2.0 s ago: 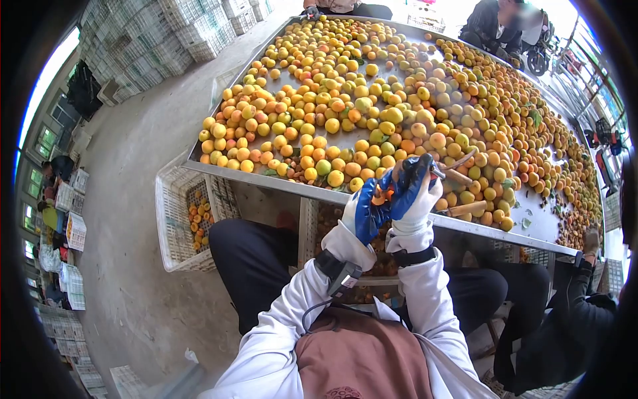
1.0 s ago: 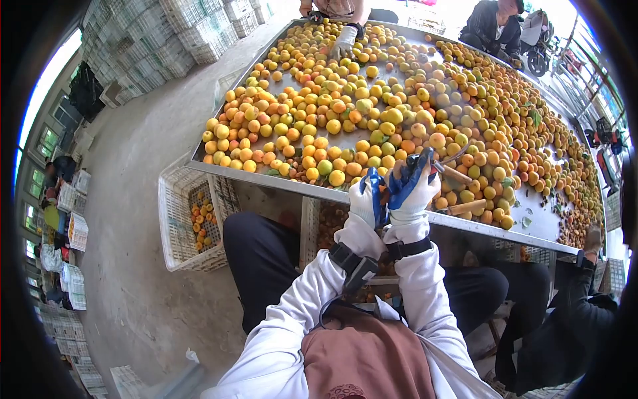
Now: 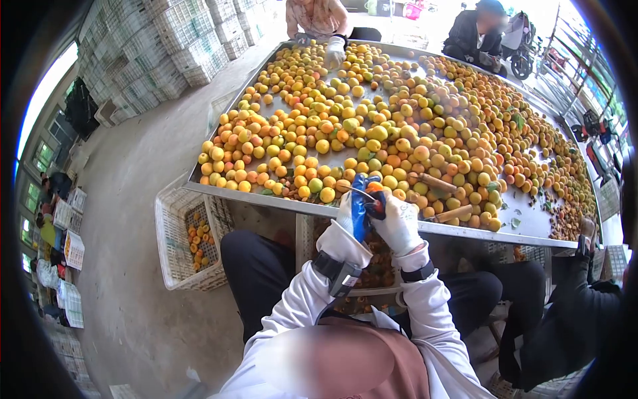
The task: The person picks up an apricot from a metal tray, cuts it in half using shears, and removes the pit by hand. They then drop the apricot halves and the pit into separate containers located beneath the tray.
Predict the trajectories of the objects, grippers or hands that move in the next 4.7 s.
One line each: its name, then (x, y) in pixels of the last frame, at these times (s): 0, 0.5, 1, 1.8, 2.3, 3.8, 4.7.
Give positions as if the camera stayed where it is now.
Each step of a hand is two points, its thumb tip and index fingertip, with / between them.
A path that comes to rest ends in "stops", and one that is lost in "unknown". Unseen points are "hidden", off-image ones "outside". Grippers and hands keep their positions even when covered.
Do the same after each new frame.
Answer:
curved knife with red handle: (373, 199) (381, 244) (394, 250) (429, 226) (453, 230) (406, 245) (407, 239)
orange apricot half: (374, 189) (239, 188) hidden hidden hidden hidden hidden
left hand: (355, 178)/(376, 179) (225, 185)/(236, 174) (221, 255)/(217, 257) (204, 227)/(198, 229) (436, 160)/(424, 153) (406, 234)/(412, 214) (408, 230)/(407, 208)
right hand: (370, 211)/(378, 197) (376, 251)/(380, 239) (388, 260)/(397, 255) (416, 242)/(424, 234) (443, 240)/(445, 232) (395, 257)/(398, 243) (399, 248)/(395, 242)

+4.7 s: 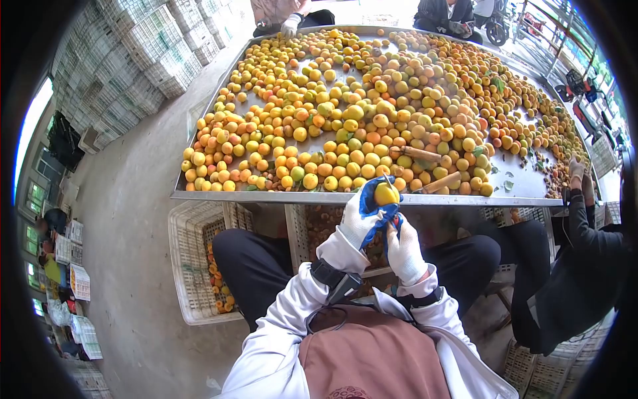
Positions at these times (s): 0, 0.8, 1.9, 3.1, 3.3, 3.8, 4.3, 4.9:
curved knife with red handle: (395, 213) (386, 218) (388, 217) (452, 206) (455, 209) (441, 204) (397, 194) (392, 166)
yellow apricot: (387, 195) (378, 201) (374, 199) (431, 220) (433, 222) (418, 208) (377, 204) (357, 189)
left hand: (393, 203)/(390, 181) (388, 198)/(386, 203) (385, 193)/(385, 204) (439, 230)/(442, 199) (439, 237)/(441, 198) (421, 208)/(418, 185) (357, 178)/(378, 179) (342, 177)/(361, 177)
right hand: (387, 224)/(383, 218) (378, 230)/(373, 223) (378, 226)/(368, 223) (445, 219)/(432, 222) (450, 218)/(433, 221) (410, 209)/(427, 190) (370, 213)/(386, 193) (371, 177)/(371, 171)

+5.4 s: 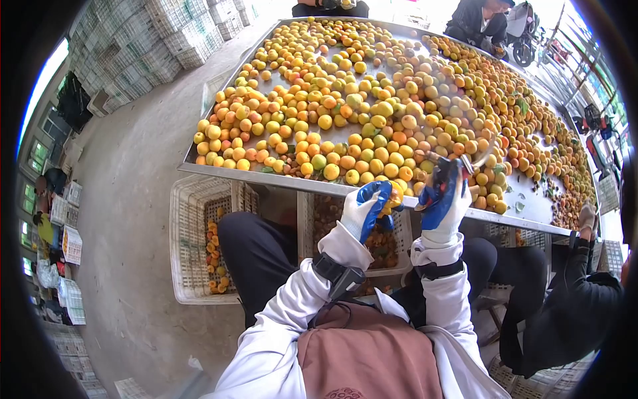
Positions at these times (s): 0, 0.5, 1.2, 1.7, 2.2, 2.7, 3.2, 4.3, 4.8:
curved knife with red handle: (465, 166) (485, 185) (471, 189) (468, 196) (470, 193) (474, 195) (477, 201) (407, 199) (420, 197)
yellow apricot: (392, 196) (404, 210) (405, 224) (403, 222) (403, 223) (409, 216) (416, 224) hidden (393, 206)
left hand: (385, 190)/(394, 189) (414, 217)/(414, 199) (415, 237)/(414, 214) (413, 232)/(409, 212) (411, 233)/(411, 212) (416, 223)/(417, 215) (411, 211)/(416, 213) (381, 205)/(386, 180) (199, 211)/(187, 192)
right hand: (457, 164)/(444, 162) (478, 179)/(461, 168) (460, 180)/(450, 189) (460, 189)/(441, 198) (463, 182)/(452, 193) (468, 183)/(454, 194) (470, 187)/(456, 201) (392, 197)/(383, 203) (396, 208)/(399, 205)

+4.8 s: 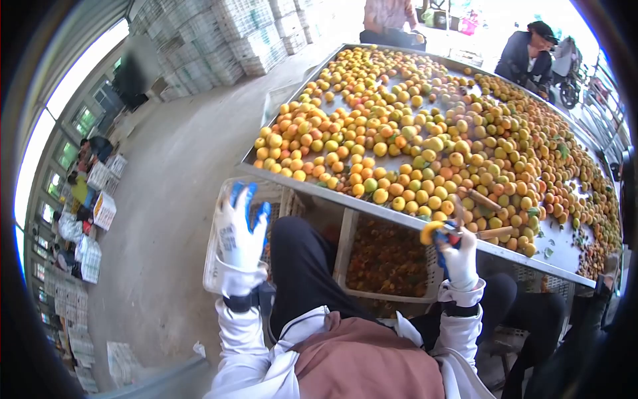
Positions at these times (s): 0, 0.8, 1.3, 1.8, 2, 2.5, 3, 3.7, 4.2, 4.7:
curved knife with red handle: (457, 227) (472, 224) (504, 236) (504, 251) (499, 245) (496, 247) (485, 242) (509, 243) (544, 220) (480, 196)
yellow apricot: (432, 232) (428, 247) (445, 248) (454, 251) (450, 253) (448, 255) (442, 250) (434, 244) (421, 236) (403, 219)
left hand: (258, 206)/(251, 187) (429, 228)/(442, 246) (452, 259)/(455, 245) (456, 247)/(456, 243) (450, 252)/(449, 242) (447, 245)/(448, 248) (449, 256)/(454, 248) (437, 231)/(444, 238) (421, 229)/(431, 223) (397, 196)/(417, 216)
right hand: (434, 235)/(437, 233) (458, 227)/(459, 220) (499, 226)/(488, 219) (499, 238)/(491, 232) (495, 232)/(484, 231) (494, 234)/(479, 235) (480, 231)/(463, 241) (510, 229)/(496, 235) (541, 215)/(533, 215) (479, 207)/(488, 204)

